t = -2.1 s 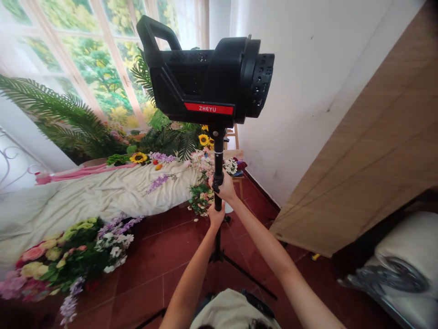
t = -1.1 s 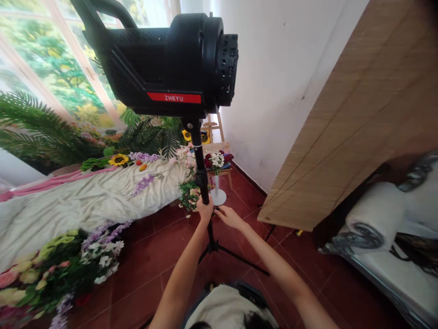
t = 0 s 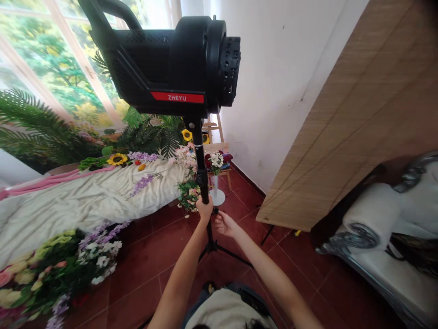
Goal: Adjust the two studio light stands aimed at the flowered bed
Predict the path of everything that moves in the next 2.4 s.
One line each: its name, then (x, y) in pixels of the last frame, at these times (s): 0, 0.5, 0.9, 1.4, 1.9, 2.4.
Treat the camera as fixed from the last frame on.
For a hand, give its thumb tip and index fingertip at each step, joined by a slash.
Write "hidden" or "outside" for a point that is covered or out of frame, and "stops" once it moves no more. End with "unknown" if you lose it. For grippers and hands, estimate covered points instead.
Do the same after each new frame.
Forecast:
black ZHEYU studio light on stand: (171, 69) (173, 70) (173, 70) (171, 69) (167, 71) (161, 69)
right hand: (219, 212)/(220, 220) (216, 207)/(215, 217) (219, 208)/(217, 217) (214, 212)/(218, 212) stops

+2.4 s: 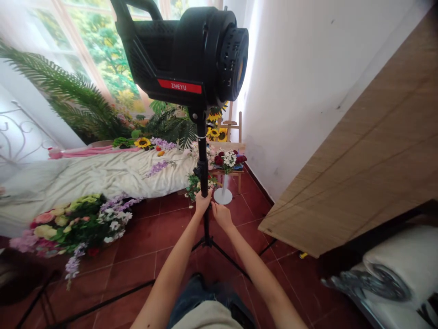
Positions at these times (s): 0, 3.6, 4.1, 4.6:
right hand: (211, 204)/(213, 206) outside unknown

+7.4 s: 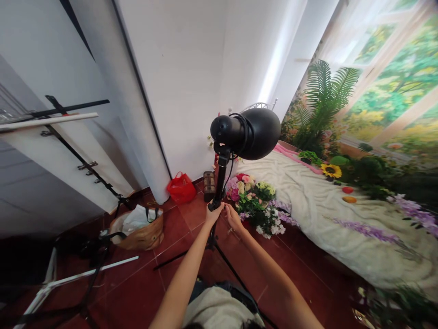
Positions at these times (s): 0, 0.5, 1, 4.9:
black dome lamp on stand: (246, 133) (246, 132) (244, 132) (229, 113)
right hand: (227, 207)/(222, 205) (227, 204)/(227, 198) (224, 204)/(224, 202) outside

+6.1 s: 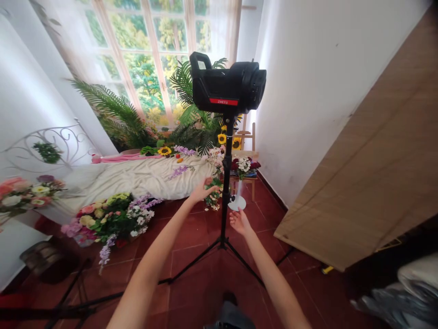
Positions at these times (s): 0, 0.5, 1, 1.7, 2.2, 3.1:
black ZHEYU studio light on stand: (227, 89) (229, 88) (229, 90) (224, 116) (224, 124) (225, 130)
left hand: (217, 189)/(213, 182) (239, 160)/(235, 165) (237, 164)/(233, 165) (235, 173)/(232, 174) (234, 178)/(230, 177) (234, 182)/(230, 181)
right hand: (238, 208)/(234, 213) (235, 195)/(240, 201) (232, 200)/(239, 201) (239, 193)/(230, 202) (235, 194)/(234, 198) (232, 195)/(234, 199)

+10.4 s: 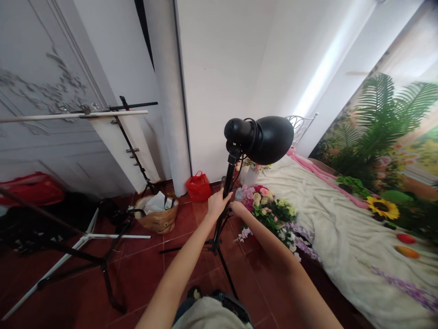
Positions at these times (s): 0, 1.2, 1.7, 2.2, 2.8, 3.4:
black dome lamp on stand: (260, 139) (259, 137) (305, 20) (295, 52) (290, 56) (287, 58)
left hand: (231, 194)/(226, 192) (228, 203)/(229, 202) (232, 203)/(229, 205) (231, 205)/(228, 205) stops
right hand: (230, 211)/(227, 209) (219, 196)/(220, 194) (224, 152)/(228, 152) (222, 169)/(225, 169) (222, 170)/(225, 170) (233, 204)/(230, 204)

